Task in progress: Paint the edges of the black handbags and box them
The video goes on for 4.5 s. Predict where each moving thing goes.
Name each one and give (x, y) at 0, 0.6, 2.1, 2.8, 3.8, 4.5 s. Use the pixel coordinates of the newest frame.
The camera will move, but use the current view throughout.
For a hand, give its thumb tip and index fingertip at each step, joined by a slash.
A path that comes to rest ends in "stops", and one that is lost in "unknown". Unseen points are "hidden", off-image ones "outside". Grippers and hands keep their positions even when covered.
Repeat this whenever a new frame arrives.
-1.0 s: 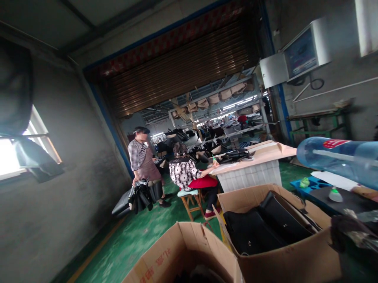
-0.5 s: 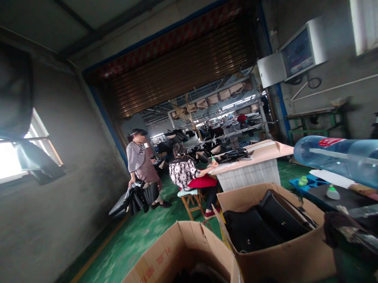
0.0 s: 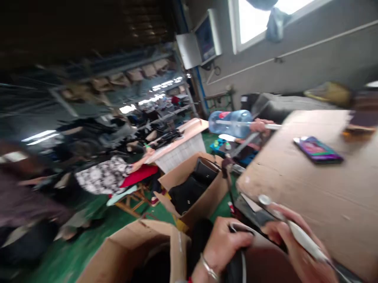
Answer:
black handbag with beige lining: (260, 263) (276, 263) (288, 275) (290, 280) (276, 272) (284, 273)
white edge paint applicator bottle: (304, 240) (314, 212) (315, 206) (311, 204) (302, 207) (314, 208)
left hand: (258, 242)/(253, 248) (263, 211)/(261, 211) (281, 222)/(279, 223) (280, 224)/(279, 228) (262, 212)/(261, 211) (263, 207)/(258, 199)
right hand: (274, 221)/(272, 208) (290, 202)/(289, 202) (295, 200)/(291, 211) (292, 200)/(296, 218) (282, 201)/(280, 201) (292, 203)/(288, 204)

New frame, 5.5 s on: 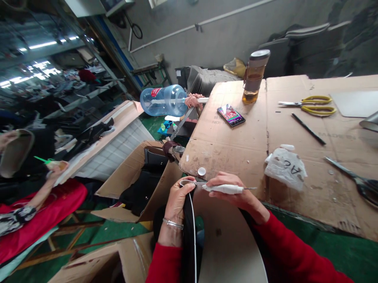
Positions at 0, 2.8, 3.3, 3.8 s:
black handbag with beige lining: (220, 237) outside (115, 277) outside
white edge paint applicator bottle: (227, 189) hidden (230, 209) (163, 229)
left hand: (197, 185)/(193, 180) outside outside outside

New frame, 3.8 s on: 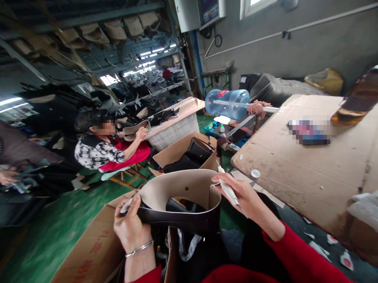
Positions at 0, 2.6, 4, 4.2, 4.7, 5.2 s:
black handbag with beige lining: (180, 203) (183, 252) (223, 248) (223, 247) (230, 237) (246, 225)
white edge paint applicator bottle: (228, 190) (225, 200) (224, 192) (227, 192) (278, 188) (301, 177)
left hand: (144, 195)/(134, 200) (92, 234)/(101, 242) (212, 198)/(215, 191) (212, 195)/(215, 189) (220, 189)/(220, 190) (246, 191)/(244, 192)
right hand: (220, 189)/(216, 182) (210, 206)/(216, 199) (210, 191)/(216, 185) (213, 190)/(218, 185) (257, 178)/(252, 169) (280, 172)/(278, 173)

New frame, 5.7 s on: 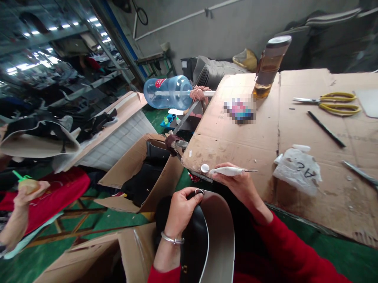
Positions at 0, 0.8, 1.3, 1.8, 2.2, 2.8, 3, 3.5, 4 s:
black handbag with beige lining: (208, 237) (211, 246) (212, 249) (216, 250) (215, 249) (210, 245) (212, 243) (212, 241) (216, 243)
left hand: (204, 194)/(204, 194) (208, 198)/(209, 197) (211, 199)/(212, 198) (213, 202)/(213, 205) (209, 198)/(207, 201) (201, 191)/(200, 190) (202, 188)/(201, 188) (206, 189)/(204, 187) (208, 190)/(207, 188)
right hand: (213, 175)/(215, 172) (225, 178)/(223, 181) (219, 181)/(221, 187) (218, 181)/(222, 189) (223, 177)/(222, 179) (215, 174)/(214, 172) (215, 174)/(214, 172) (222, 175)/(224, 180) (220, 177)/(223, 184)

